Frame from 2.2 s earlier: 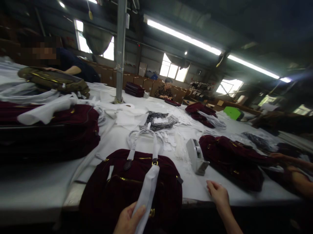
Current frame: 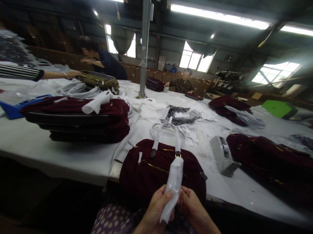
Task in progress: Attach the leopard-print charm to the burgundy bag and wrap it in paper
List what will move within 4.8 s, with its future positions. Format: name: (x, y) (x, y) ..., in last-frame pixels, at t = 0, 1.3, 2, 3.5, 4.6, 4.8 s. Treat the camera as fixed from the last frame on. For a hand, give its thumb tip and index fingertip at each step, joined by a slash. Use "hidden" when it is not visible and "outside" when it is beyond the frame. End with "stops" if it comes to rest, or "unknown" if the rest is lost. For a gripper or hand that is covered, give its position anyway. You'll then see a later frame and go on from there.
burgundy handbag with wrapped handles: (163, 175) (163, 175) (163, 175) (167, 167) (164, 161) (164, 161)
charm wrapped in white paper: (173, 186) (173, 186) (172, 179) stops
left hand: (173, 189)/(175, 191) (176, 199)/(180, 200) (149, 181)/(149, 188) unknown
right hand: (179, 190)/(172, 193) (185, 183)/(179, 194) (192, 180)/(189, 182) (195, 153)/(198, 148) (172, 127)/(174, 126) (177, 126)/(179, 123)

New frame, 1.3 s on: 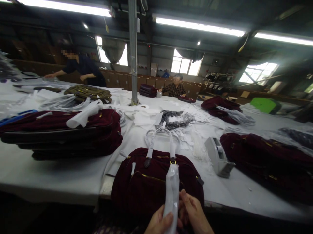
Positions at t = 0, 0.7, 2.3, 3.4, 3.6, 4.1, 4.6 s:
burgundy handbag with wrapped handles: (157, 184) (157, 184) (162, 176) (160, 169) (160, 170) (164, 171) (163, 167)
charm wrapped in white paper: (172, 195) (170, 188) stops
left hand: (171, 212)/(177, 212) (142, 195)/(143, 202) unknown
right hand: (181, 192)/(175, 205) (188, 188)/(185, 189) (189, 158)/(192, 152) (166, 132)/(169, 131) (170, 131)/(173, 128) (180, 137)/(182, 138) (171, 138)/(173, 137)

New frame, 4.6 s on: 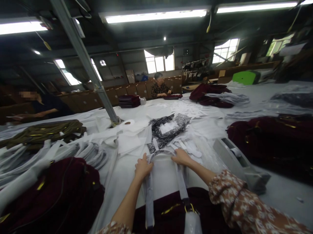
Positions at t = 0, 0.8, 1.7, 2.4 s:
burgundy handbag with wrapped handles: (175, 213) (177, 217) (174, 218) (171, 220)
left hand: (153, 163)/(145, 154) (163, 155)/(155, 155) (156, 160)/(153, 147) (142, 171)/(151, 170)
right hand: (172, 158)/(174, 155) (172, 156)/(176, 159) (161, 143)/(165, 149) (169, 140)/(170, 150)

